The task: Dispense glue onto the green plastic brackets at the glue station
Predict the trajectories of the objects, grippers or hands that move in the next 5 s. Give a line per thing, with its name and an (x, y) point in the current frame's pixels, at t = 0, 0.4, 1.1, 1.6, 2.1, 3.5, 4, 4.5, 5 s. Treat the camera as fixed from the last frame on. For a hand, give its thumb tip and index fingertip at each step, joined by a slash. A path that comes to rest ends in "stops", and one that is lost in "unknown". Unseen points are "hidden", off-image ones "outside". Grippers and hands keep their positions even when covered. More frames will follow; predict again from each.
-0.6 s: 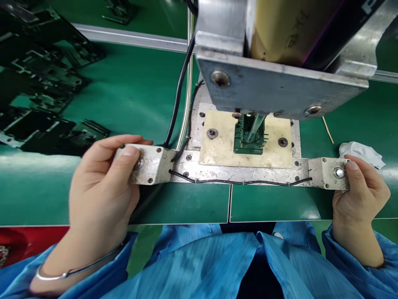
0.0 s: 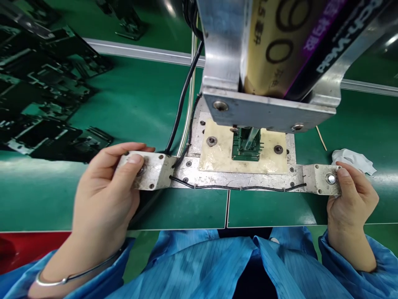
green plastic bracket: (246, 145) (246, 145) (246, 145) (246, 145) (246, 145) hidden (198, 32) hidden hidden
green plastic bracket: hidden hidden hidden hidden hidden (137, 20) (171, 83) (219, 172) (248, 140)
white wiping cloth: (350, 160) (350, 160) (349, 168) (322, 201) (308, 209) hidden hidden (322, 205) (330, 203)
left hand: (153, 154)/(144, 146) (154, 155)/(145, 149) (152, 155)/(146, 148) (179, 198)/(178, 189) (213, 169)/(207, 136) unknown
right hand: (339, 170)/(337, 165) (338, 169)/(336, 166) (354, 181)/(359, 168) (318, 201)/(329, 194) (307, 215)/(308, 208) unknown

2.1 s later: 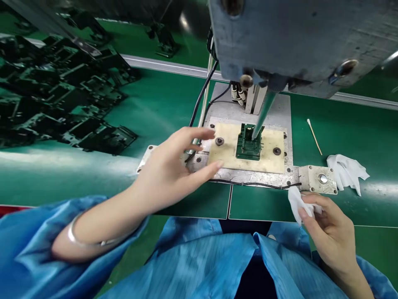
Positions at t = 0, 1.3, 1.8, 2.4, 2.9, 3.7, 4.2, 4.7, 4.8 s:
green plastic bracket: (249, 142) hidden (210, 50) hidden hidden hidden hidden hidden hidden
green plastic bracket: hidden (162, 41) (186, 92) (223, 169) (250, 142) stops
white wiping cloth: (301, 205) hidden hidden (318, 205) (325, 203) (341, 169) (283, 215) (257, 226) (256, 224)

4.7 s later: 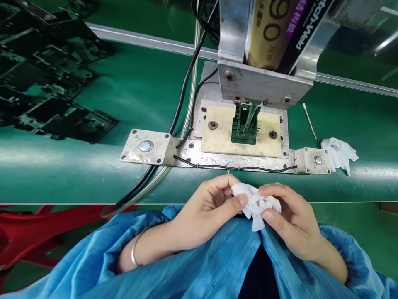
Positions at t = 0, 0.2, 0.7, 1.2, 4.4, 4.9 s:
green plastic bracket: (245, 125) (245, 125) (245, 125) (245, 125) hidden (183, 20)
white wiping cloth: (256, 204) (255, 203) (277, 189) (346, 162) hidden hidden
left hand: (255, 197)/(246, 203) (253, 195)/(247, 203) (232, 195)/(232, 192) unknown
right hand: (262, 214)/(258, 197) (269, 206)/(263, 196) (276, 197)/(278, 183) (344, 171)/(354, 168) unknown

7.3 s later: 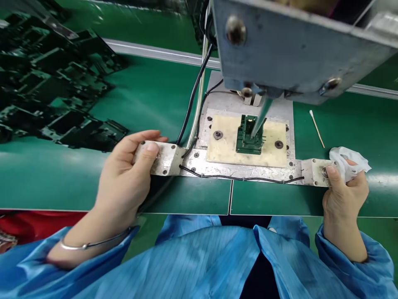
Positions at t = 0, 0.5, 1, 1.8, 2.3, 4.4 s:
left hand: (162, 140)/(162, 134) (161, 141)/(158, 134) (165, 142)/(158, 136) (163, 143)/(158, 136) (166, 142)/(158, 137) (248, 154)/(242, 115)

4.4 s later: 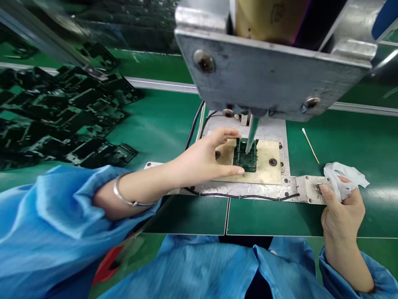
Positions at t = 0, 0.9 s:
green plastic bracket: (246, 155) outside
white wiping cloth: (341, 180) (266, 246)
left hand: (243, 173)/(238, 137) (180, 254)/(233, 265)
right hand: (319, 184)/(334, 179) (297, 250)/(273, 246)

